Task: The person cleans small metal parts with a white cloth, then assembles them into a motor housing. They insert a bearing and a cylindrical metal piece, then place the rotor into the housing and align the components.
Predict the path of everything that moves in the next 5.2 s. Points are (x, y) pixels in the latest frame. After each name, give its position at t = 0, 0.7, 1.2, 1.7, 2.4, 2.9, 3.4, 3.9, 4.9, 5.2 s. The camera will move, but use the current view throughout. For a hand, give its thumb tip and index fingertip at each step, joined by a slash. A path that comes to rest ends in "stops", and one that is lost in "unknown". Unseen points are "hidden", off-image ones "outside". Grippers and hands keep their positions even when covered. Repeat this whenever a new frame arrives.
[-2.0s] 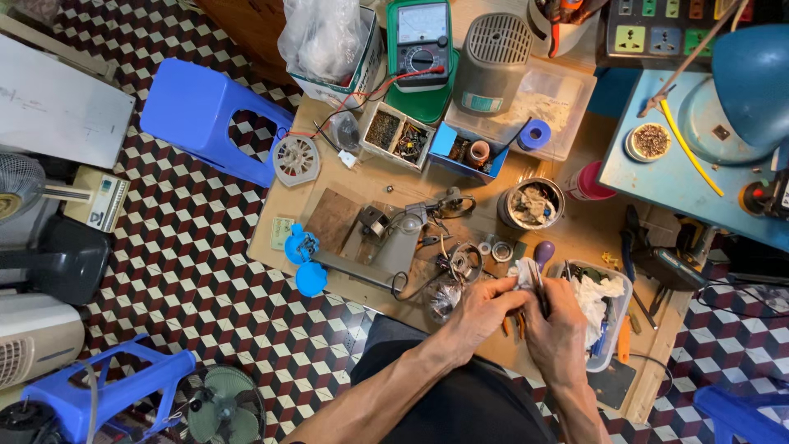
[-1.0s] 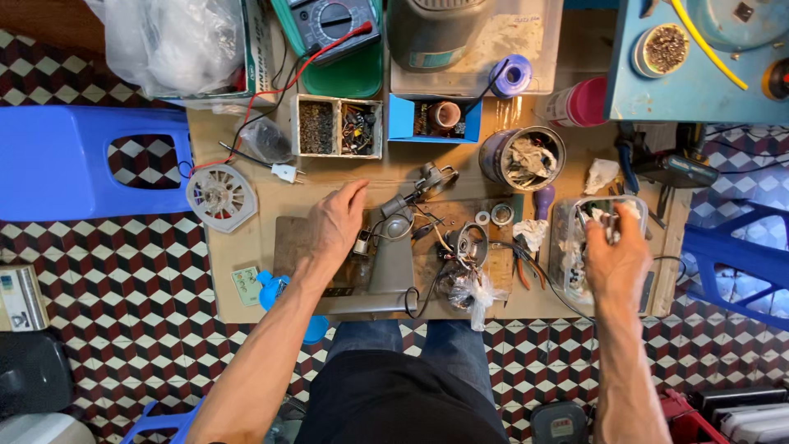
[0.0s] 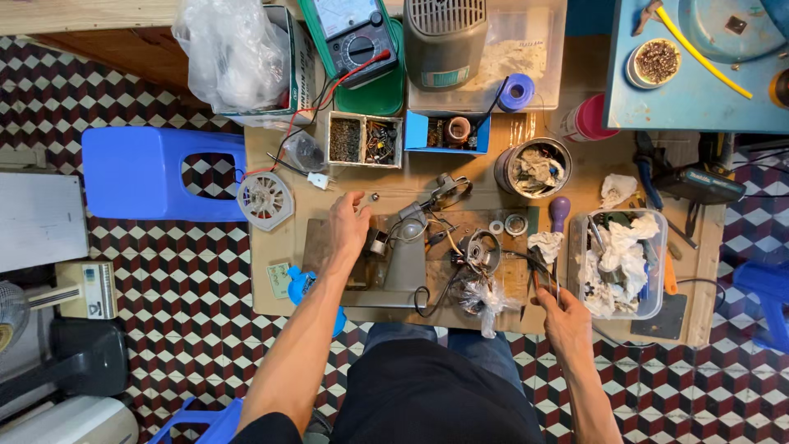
metal tweezers: (554, 284) (547, 331) (538, 324) (525, 319) (541, 333) (539, 334) (516, 329) hidden hidden (441, 329)
left hand: (371, 202)/(361, 187) (384, 198)/(376, 187) (372, 204)/(363, 193) (350, 200)/(339, 182) (404, 359)/(402, 346) (396, 334)/(377, 328) (433, 290)/(388, 269) (415, 279)/(384, 266) (409, 279)/(377, 250) (416, 280)/(384, 250)
right hand: (541, 290)/(536, 298) (534, 332)/(531, 329) (527, 329)/(526, 326) (505, 319)/(512, 314) (515, 344)/(540, 310) (516, 343)/(538, 313) (490, 332)/(516, 310) (462, 331)/(506, 305) (417, 293)/(430, 277) (435, 329)/(445, 321)

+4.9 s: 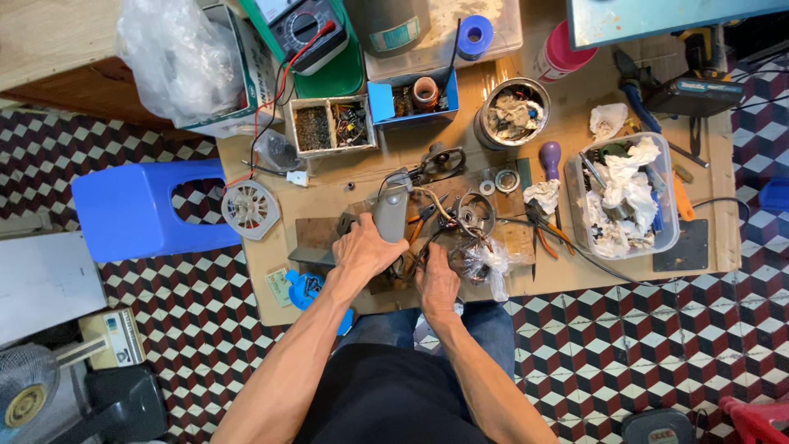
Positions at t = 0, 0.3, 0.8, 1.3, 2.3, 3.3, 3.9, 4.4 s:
metal tweezers: hidden (448, 289) outside outside outside (549, 150) (499, 209) (490, 203)
small cylindrical metal bushing: hidden hidden outside outside outside (535, 132) hidden hidden
left hand: (403, 244)/(366, 222) (412, 244)/(373, 222) (583, 47)/(576, 23) outside outside (527, 140)/(530, 155) (466, 222)/(450, 227) (471, 210)/(454, 215)
right hand: (416, 258)/(426, 238) (442, 290)/(450, 280) outside outside outside (539, 150)/(546, 114) (493, 216)/(494, 199) (484, 211)/(486, 200)

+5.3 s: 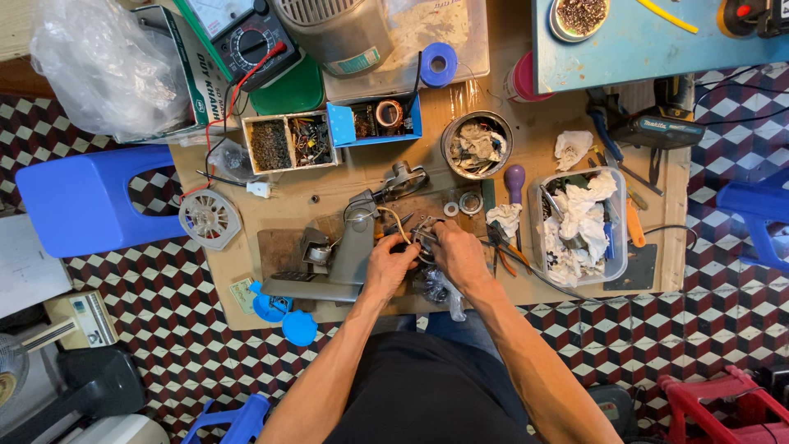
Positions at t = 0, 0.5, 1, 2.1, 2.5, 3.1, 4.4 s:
metal tweezers: (435, 238) (433, 241) (475, 216) (461, 205) (468, 245) (449, 242) hidden
small pale bearing ring: (451, 208) (451, 208) (451, 208) (453, 208) (456, 239) hidden hidden
right hand: (433, 245)/(438, 236) (431, 248)/(435, 233) (471, 217)/(472, 202) (454, 211)/(463, 201) (460, 250)/(458, 246) (438, 242)/(446, 233) (434, 253)/(436, 237)

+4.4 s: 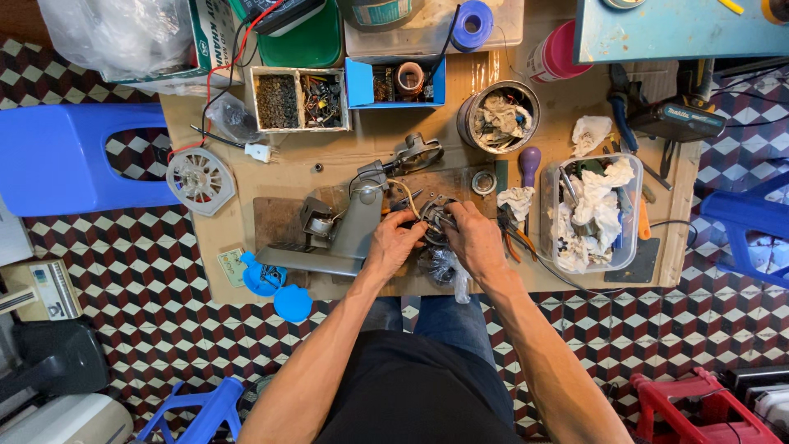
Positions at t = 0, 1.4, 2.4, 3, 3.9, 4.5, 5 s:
metal tweezers: hidden (598, 324) (606, 249) (630, 211) (658, 89) hidden hidden
crumpled white cloth: (515, 202) (515, 202) (515, 202) (515, 202) (515, 202) (515, 202) (587, 171)
round metal motor housing: (438, 220) (437, 224) (453, 207) stops
small cylindrical metal bushing: hidden hidden hidden (618, 225) (598, 107) (513, 159) (601, 157)
left hand: (425, 224)/(418, 215) (428, 235)/(413, 220) (538, 310)/(511, 278) (610, 225)/(616, 220) (597, 111)/(588, 109) (511, 168)/(503, 150) (597, 168)/(588, 155)
right hand: (446, 228)/(449, 211) (587, 325)/(580, 317) (597, 254)/(597, 250) (642, 230)/(633, 240) (622, 115)/(613, 125) (541, 176)/(545, 172) (650, 165)/(648, 144)

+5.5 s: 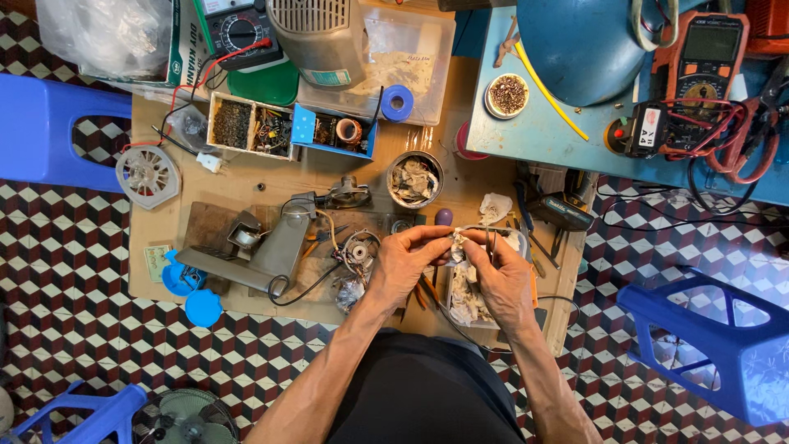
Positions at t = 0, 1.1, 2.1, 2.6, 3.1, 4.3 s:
metal tweezers: (491, 243) (493, 233) (512, 229) (509, 235) (516, 226) (515, 228)
crumpled white cloth: (459, 248) (469, 247) (477, 235) (482, 232) (484, 223) (477, 224)
small cylindrical metal bushing: (451, 238) (462, 233) (467, 233) hidden hidden (469, 228)
left hand: (447, 240)/(453, 230) (454, 232)/(459, 224) (462, 233)/(452, 211) (468, 236)/(469, 203) (466, 240)/(468, 232) (464, 249)/(465, 243)
right hand: (466, 245)/(462, 236) (471, 242)/(467, 235) (489, 218)/(485, 225) (481, 239)/(478, 242) (486, 227)/(481, 232) (485, 224)/(479, 233)

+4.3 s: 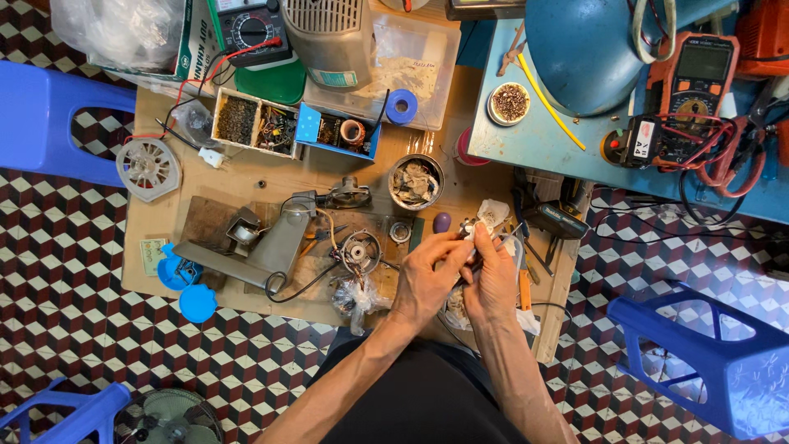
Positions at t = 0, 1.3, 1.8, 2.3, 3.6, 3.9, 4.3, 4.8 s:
metal tweezers: (512, 232) (502, 267) (496, 255) (490, 242) (497, 241) (502, 283) (494, 239) (501, 262)
crumpled white cloth: (475, 229) (475, 272) (458, 265) (463, 261) (470, 261) (472, 255) (470, 247) (486, 239)
small cylindrical metal bushing: (467, 231) (442, 261) (448, 255) (455, 256) (462, 253) (463, 250) (464, 247) (470, 236)
left hand: (463, 251)/(464, 245) (432, 252)/(436, 261) (445, 250)/(448, 255) (449, 258)/(453, 251) (455, 253)/(458, 248) (462, 253)/(464, 247) (454, 243)/(459, 241) (458, 233)/(460, 234)
right hand: (483, 228)/(477, 236) (477, 264)/(473, 273) (471, 258)/(464, 263) (470, 254)/(464, 256) (482, 247)/(474, 255) (478, 258)/(472, 260) (478, 245)/(470, 250) (499, 239)/(489, 245)

